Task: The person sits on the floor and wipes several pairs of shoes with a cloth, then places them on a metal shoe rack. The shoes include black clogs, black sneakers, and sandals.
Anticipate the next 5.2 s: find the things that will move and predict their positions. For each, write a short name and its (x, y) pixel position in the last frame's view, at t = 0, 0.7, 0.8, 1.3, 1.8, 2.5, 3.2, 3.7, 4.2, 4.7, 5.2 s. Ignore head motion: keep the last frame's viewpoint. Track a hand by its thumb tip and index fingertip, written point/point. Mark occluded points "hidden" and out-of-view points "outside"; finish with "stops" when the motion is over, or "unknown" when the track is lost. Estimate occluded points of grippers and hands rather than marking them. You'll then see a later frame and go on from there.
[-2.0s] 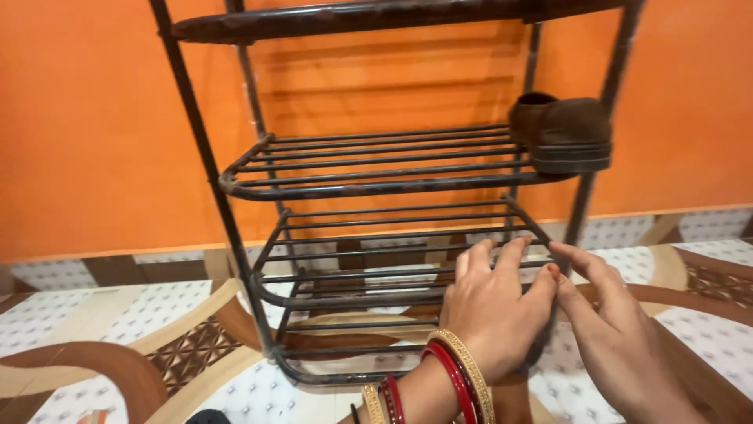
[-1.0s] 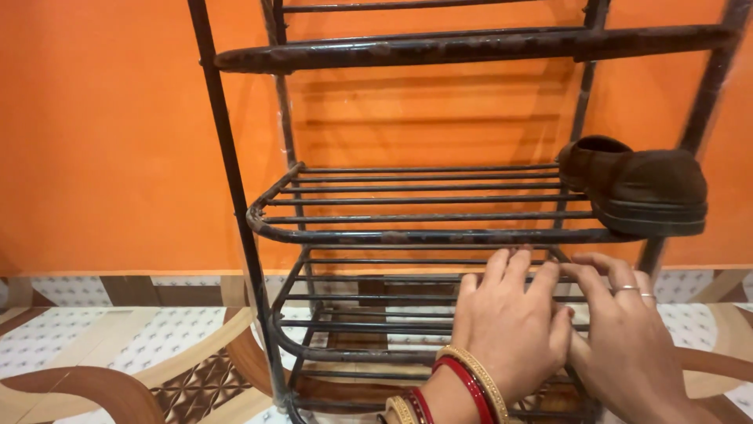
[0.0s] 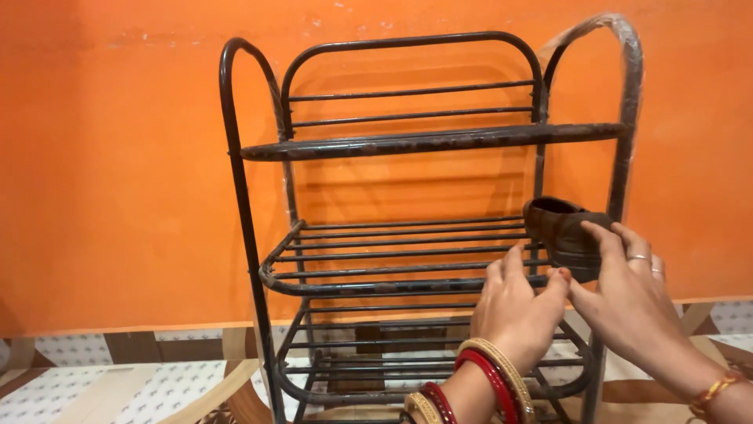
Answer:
brown slip-on shoe: (567, 233) (552, 231) (552, 232) (553, 233) (550, 234) (555, 250) (556, 254) (561, 273) (596, 302) (711, 343) outside
left hand: (564, 272)/(512, 247) (577, 264)/(526, 244) (572, 262)/(524, 246) (564, 258)/(522, 244) (561, 255)/(521, 250) (549, 280)/(538, 291) (555, 287)/(537, 314) (552, 289)/(520, 313) (610, 316)/(555, 331) outside/(661, 416) outside
right hand: (558, 275)/(595, 221) (545, 265)/(582, 213) (542, 266)/(581, 212) (536, 268)/(579, 223) (537, 272)/(574, 232) (597, 254)/(593, 259) (591, 280)/(584, 283) (605, 299)/(596, 305) (679, 325)/(658, 327) outside outside

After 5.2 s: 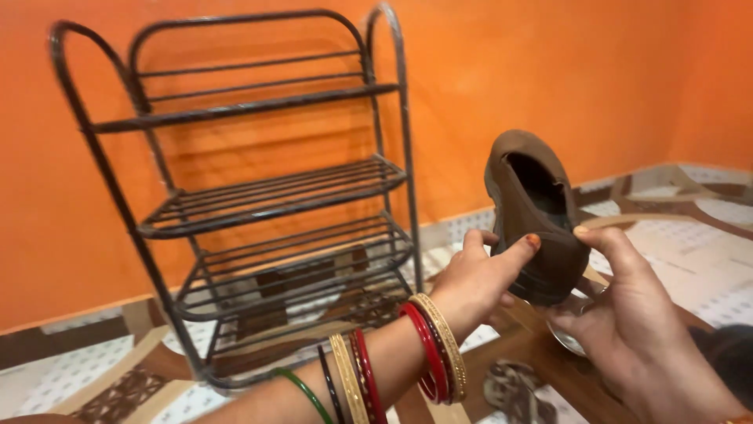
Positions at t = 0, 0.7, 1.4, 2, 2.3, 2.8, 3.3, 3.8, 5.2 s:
brown slip-on shoe: (535, 216) (611, 289) (729, 319) outside outside outside outside outside outside
left hand: (536, 238)/(492, 244) (597, 317)/(578, 316) (705, 348)/(683, 351) outside/(739, 363) outside/(749, 364) outside outside outside (660, 349)/(626, 310)
right hand: (588, 235)/(570, 236) (650, 322)/(649, 322) outside outside outside outside outside outside (684, 354)/(684, 329)

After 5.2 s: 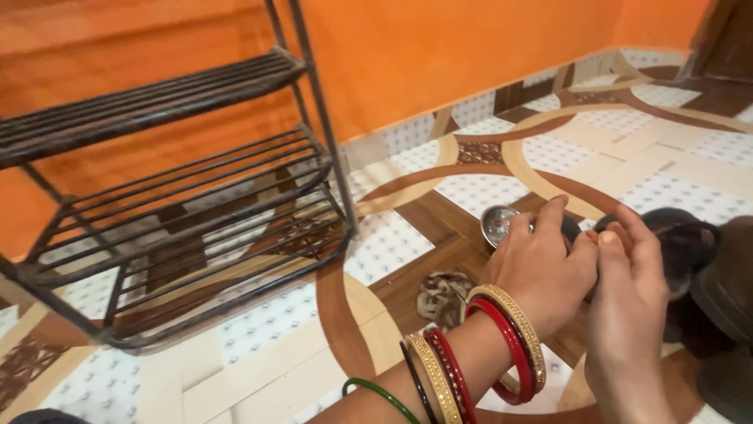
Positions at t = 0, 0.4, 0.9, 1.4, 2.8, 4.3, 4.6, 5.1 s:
left hand: (592, 233)/(556, 196) (548, 207)/(520, 159) (479, 125)/(448, 67) (370, 44)/(349, 13) (164, 141)/(120, 94) (201, 234)/(162, 188) (196, 236)/(165, 191) (203, 258)/(173, 207)
right hand: (614, 235)/(614, 208) (574, 203)/(564, 171) (515, 114)/(480, 86) (419, 59)/(397, 42) (170, 127)/(175, 68) (208, 226)/(211, 173) (213, 232)/(222, 183) (219, 257)/(237, 210)

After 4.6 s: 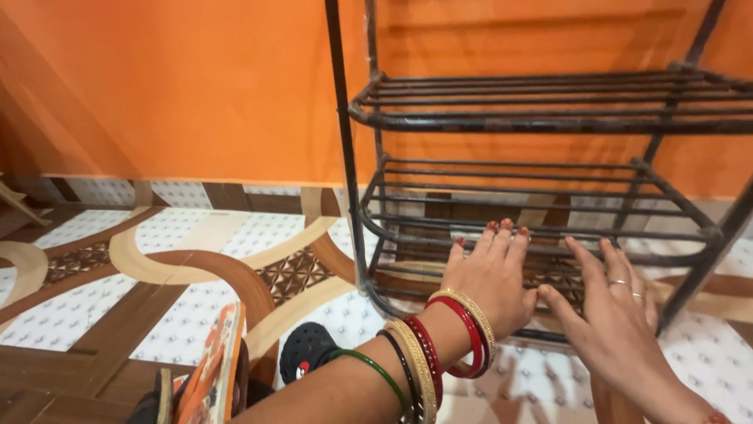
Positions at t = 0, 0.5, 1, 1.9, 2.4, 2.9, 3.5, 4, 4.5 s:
brown patterned cloth: outside outside outside outside outside outside outside outside (622, 410)
left hand: (537, 291)/(519, 226) (547, 326)/(534, 252) (552, 362)/(536, 295) outside/(647, 356) outside/(699, 419) outside outside outside (603, 373)/(617, 377)
right hand: (545, 290)/(575, 239) (557, 329)/(590, 281) (560, 363)/(592, 325) outside/(712, 395) outside outside outside outside outside/(626, 371)

